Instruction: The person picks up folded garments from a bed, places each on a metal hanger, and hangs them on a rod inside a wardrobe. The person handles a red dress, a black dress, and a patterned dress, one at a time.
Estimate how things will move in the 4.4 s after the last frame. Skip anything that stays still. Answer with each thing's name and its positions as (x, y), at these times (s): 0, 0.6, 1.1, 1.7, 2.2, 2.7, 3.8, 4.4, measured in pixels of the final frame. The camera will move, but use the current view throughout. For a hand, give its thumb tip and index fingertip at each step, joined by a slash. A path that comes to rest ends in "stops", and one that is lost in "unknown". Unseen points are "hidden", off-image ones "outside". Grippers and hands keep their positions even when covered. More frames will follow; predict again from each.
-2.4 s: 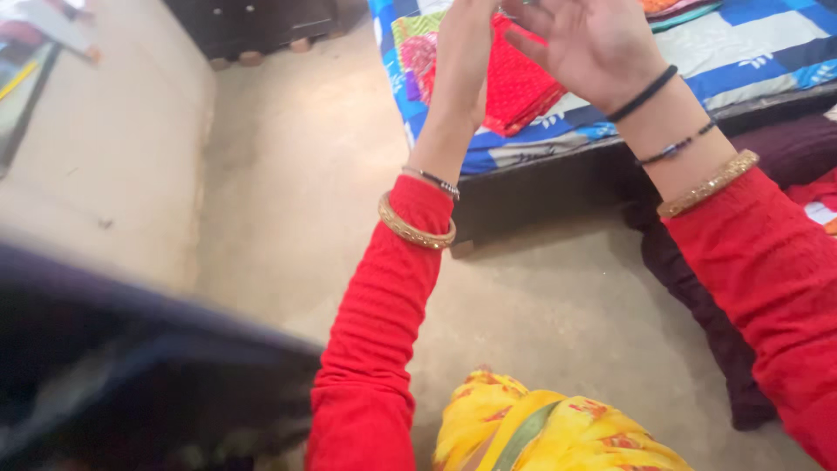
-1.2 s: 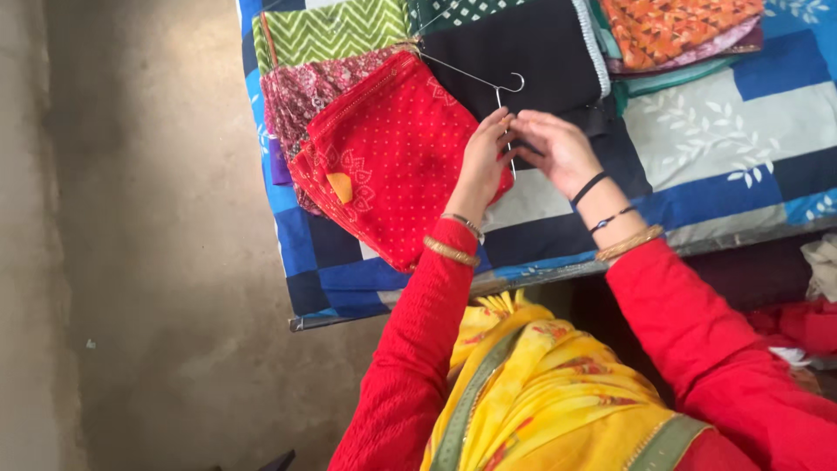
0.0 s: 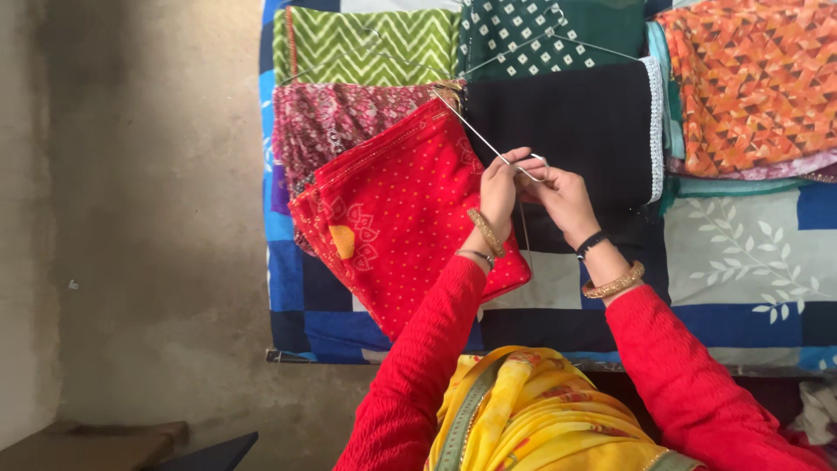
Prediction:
red dotted dress on a wire hanger: (403, 209) (381, 354) outside outside outside outside hidden hidden
left hand: (510, 165)/(526, 148) (235, 337)/(250, 319) outside outside outside unknown
right hand: (528, 177)/(520, 173) (447, 361)/(394, 349) outside outside outside unknown

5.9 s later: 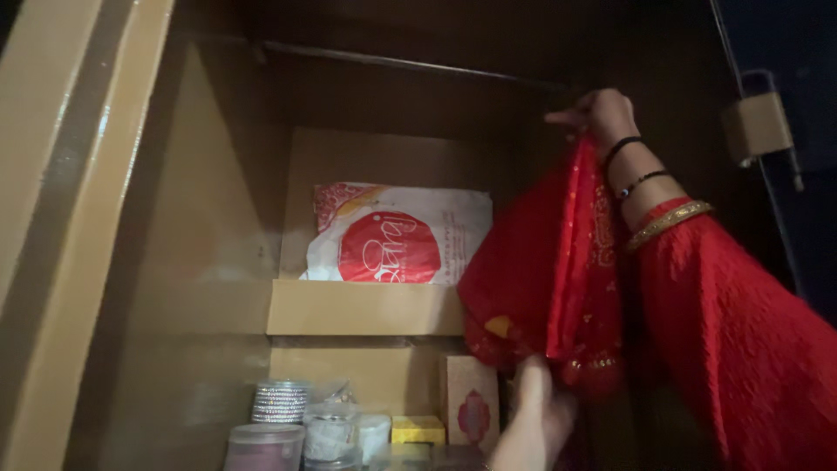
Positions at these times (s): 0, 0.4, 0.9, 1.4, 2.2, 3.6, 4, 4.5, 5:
red dotted dress on a wire hanger: (547, 262) (555, 274) (554, 274) (575, 348) hidden hidden hidden hidden hidden
left hand: (553, 349)/(557, 332) (553, 381)/(542, 363) (563, 437)/(532, 391) outside/(619, 432) unknown
right hand: (596, 101)/(579, 99) (580, 113)/(597, 135) (598, 262)/(600, 266) outside/(749, 426) unknown

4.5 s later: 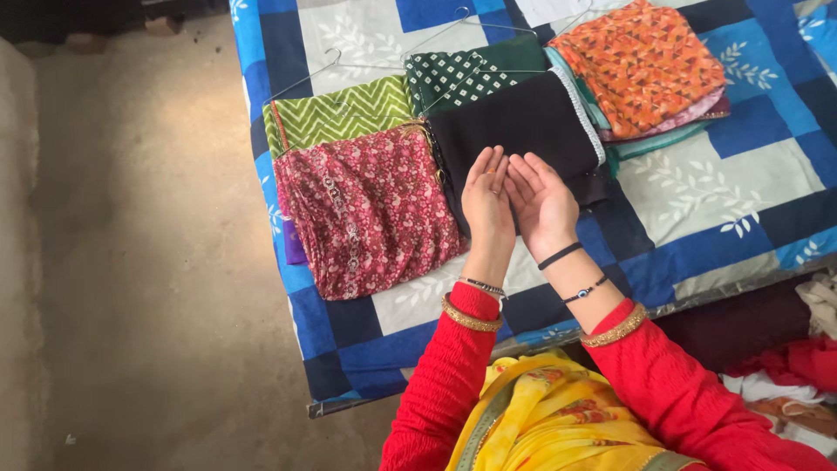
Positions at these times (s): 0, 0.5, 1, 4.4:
black dress with white trim on a wire hanger: (521, 133) (521, 133) (521, 133) (514, 16)
left hand: (490, 176)/(488, 149) (450, 133)/(452, 121) (441, 125)/(435, 126) (472, 85)/(438, 104)
right hand: (542, 163)/(528, 156) (519, 75)/(490, 79) (487, 57)/(474, 80) outside

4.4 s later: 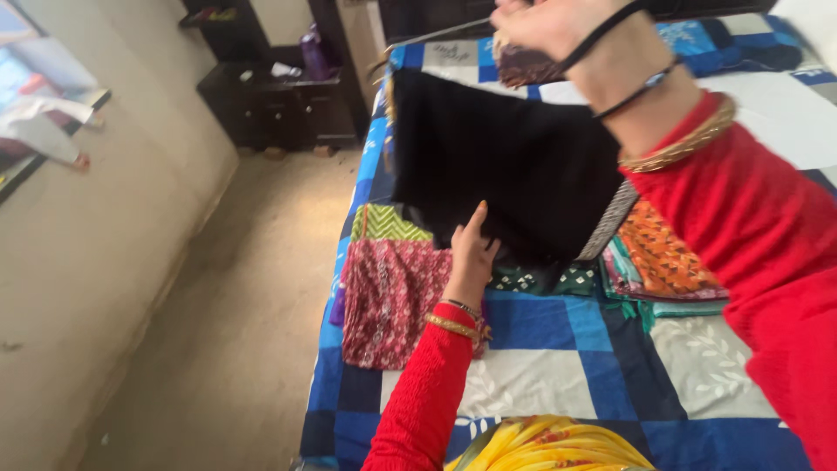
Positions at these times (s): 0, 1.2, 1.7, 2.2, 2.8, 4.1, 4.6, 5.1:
black dress with white trim on a wire hanger: (510, 170) (468, 241) (446, 232) (440, 218) (450, 244) (405, 267) (422, 313) (419, 424)
left hand: (484, 210)/(466, 221) (469, 76)/(474, 82) (459, 21)/(459, 34) (424, 15)/(428, 20) (410, 29)/(408, 31) (372, 70)/(355, 58) (380, 105)/(364, 96) (314, 241)/(262, 202)
right hand: outside (487, 30)/(444, 87) (490, 196)/(486, 193) (480, 228)/(489, 229) (523, 172)/(483, 166) (426, 192)/(407, 178) (438, 241)/(417, 220) (441, 362)/(401, 338)

